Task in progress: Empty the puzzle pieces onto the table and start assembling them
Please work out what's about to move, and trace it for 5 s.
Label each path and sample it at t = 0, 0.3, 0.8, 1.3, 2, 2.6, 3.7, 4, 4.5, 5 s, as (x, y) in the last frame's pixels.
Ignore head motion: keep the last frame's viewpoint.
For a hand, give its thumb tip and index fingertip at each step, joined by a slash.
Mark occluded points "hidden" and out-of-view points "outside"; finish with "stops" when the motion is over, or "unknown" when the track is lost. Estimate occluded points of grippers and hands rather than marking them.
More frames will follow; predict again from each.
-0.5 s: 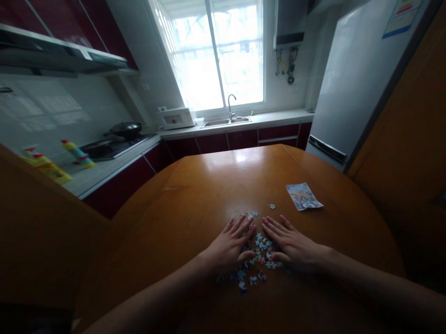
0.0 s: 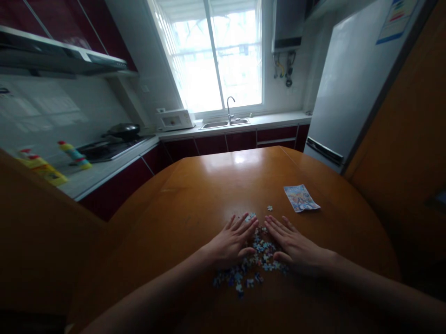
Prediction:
pile of jigsaw puzzle pieces: (252, 259) (249, 260) (248, 259) (249, 258) (257, 258) (267, 273) (252, 277) (254, 282) (259, 285) (259, 285)
left hand: (256, 254)/(260, 223) (253, 248)/(260, 227) (253, 227)/(258, 221) (262, 223)/(261, 222) (250, 241)/(257, 220) (261, 288)/(269, 248) (244, 296)/(244, 251) (244, 291)/(243, 248) (236, 218)/(235, 204) (240, 221)/(240, 209)
right hand: (271, 259)/(263, 225) (267, 278)/(253, 244) (271, 263)/(261, 238) (277, 257)/(267, 238) (263, 227)/(260, 211) (280, 295)/(274, 251) (263, 289)/(258, 252) (263, 286)/(259, 252) (260, 206)/(255, 197) (255, 214)/(253, 203)

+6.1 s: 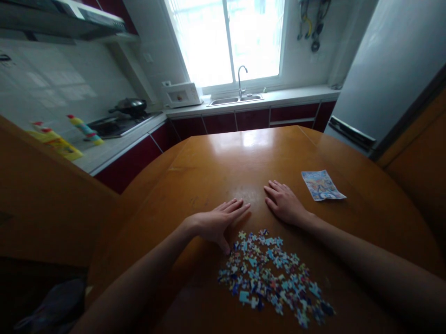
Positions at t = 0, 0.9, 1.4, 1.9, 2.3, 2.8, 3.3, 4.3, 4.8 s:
left hand: (232, 255)/(249, 206) (245, 205)/(249, 195) stops
right hand: (267, 199)/(264, 188) (267, 198)/(264, 188) (267, 198)/(265, 187) (267, 198)/(264, 187) (267, 198)/(265, 186) (267, 198)/(264, 187) (267, 198)/(264, 187) (304, 245)/(301, 248) (322, 284)/(327, 293)

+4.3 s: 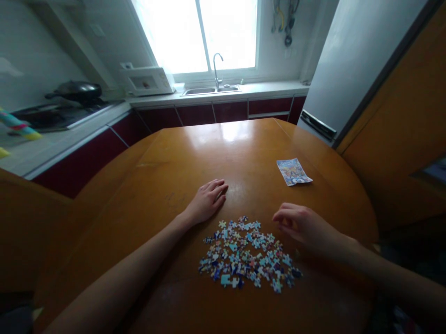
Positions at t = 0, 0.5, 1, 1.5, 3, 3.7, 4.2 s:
right hand: (278, 226)/(275, 229) (293, 256)/(297, 263) (280, 224)/(280, 228) (245, 191)/(240, 191) (242, 196)/(239, 198) (248, 194)/(243, 195) (247, 195)/(243, 197)

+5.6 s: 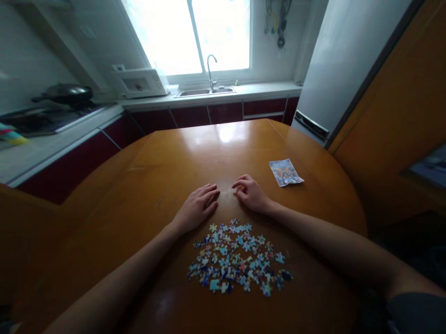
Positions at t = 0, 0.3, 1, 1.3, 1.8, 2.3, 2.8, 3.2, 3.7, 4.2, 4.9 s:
left hand: (217, 203)/(221, 192) (217, 202)/(220, 192) (217, 202)/(221, 192) (217, 202)/(221, 192) (219, 201)/(223, 196) (221, 205)/(225, 204) (221, 208)/(224, 210) (222, 212)/(224, 212) stops
right hand: (237, 192)/(233, 191) (237, 191)/(233, 190) (237, 192)/(234, 191) (237, 192)/(234, 192) (241, 190)/(235, 190) (251, 191)/(251, 194) (243, 215)/(240, 219) (237, 215)/(238, 220) stops

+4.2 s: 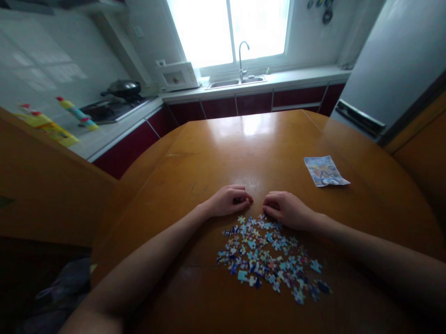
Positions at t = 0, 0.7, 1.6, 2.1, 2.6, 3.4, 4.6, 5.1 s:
right hand: (265, 209)/(267, 213) (265, 209)/(267, 213) (265, 209)/(267, 213) (265, 209)/(267, 213) (265, 215)/(266, 218) (265, 280)/(266, 275) (296, 224)/(297, 227) (304, 230)/(299, 236)

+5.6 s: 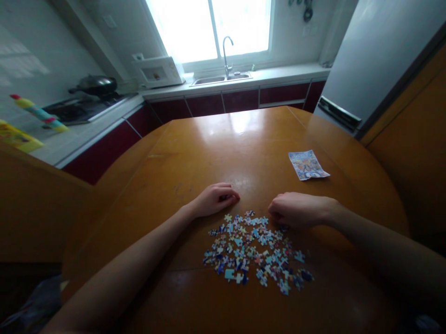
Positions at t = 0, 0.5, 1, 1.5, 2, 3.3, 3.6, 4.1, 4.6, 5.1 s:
right hand: (283, 220)/(283, 226) (283, 220)/(283, 226) (283, 220)/(283, 227) (282, 219)/(283, 226) (287, 222)/(283, 228) (282, 210)/(285, 215) (284, 217)/(284, 216) (288, 228)/(285, 218) (285, 224)/(285, 217) (283, 221)/(283, 217)

